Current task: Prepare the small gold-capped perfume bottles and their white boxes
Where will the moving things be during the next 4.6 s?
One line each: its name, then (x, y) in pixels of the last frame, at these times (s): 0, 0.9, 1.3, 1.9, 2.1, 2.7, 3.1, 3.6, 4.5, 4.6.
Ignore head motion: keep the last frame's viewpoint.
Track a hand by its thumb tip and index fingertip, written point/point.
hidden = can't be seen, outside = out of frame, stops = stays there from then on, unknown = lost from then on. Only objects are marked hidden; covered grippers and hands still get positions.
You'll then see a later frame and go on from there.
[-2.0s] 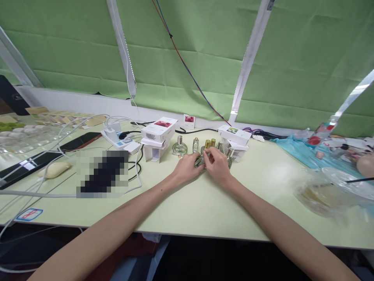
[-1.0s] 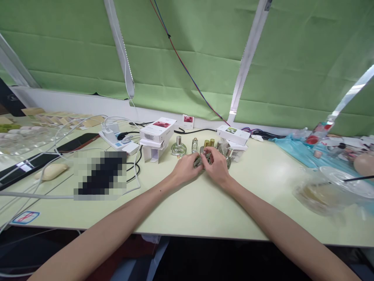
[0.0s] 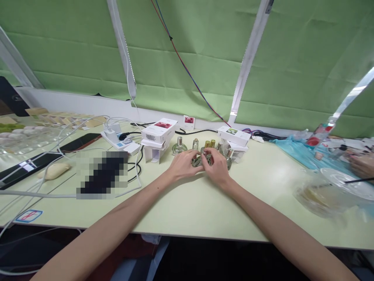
left hand: (202, 164)/(200, 157) (204, 166)/(197, 157) (205, 169)/(198, 161) (202, 167)/(194, 158) (202, 169)/(192, 159) (202, 173)/(189, 167) (203, 172)/(190, 167) (202, 165)/(193, 160) (203, 163)/(205, 147) (204, 164)/(206, 148)
right hand: (203, 155)/(203, 152) (204, 156)/(204, 152) (204, 155)/(203, 152) (204, 156)/(203, 152) (204, 155)/(203, 152) (204, 155)/(203, 152) (204, 156)/(203, 152) (204, 155)/(203, 152) (205, 153)/(206, 141) (205, 153)/(206, 142)

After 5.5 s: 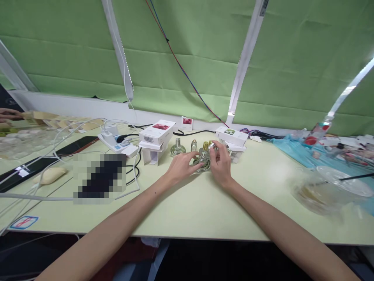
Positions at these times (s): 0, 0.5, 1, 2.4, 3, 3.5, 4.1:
small silver perfume spray top: (212, 146) (213, 146) (213, 149) (202, 152) stops
left hand: (203, 163)/(200, 155) (203, 166)/(198, 161) (203, 166)/(197, 165) stops
right hand: (213, 149)/(211, 142) (212, 149)/(213, 143) (218, 146)/(211, 148) (203, 155)/(202, 149) stops

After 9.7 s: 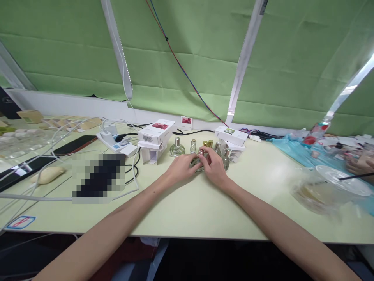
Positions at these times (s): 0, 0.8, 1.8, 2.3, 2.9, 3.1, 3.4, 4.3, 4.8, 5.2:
left hand: (200, 163)/(199, 161) (200, 163)/(198, 161) (200, 163)/(197, 163) (200, 163)/(196, 162) (199, 163)/(196, 165) (199, 166)/(197, 166) (197, 168)/(200, 160) (191, 155)/(184, 157) (183, 152)/(179, 159) (188, 163)/(179, 162)

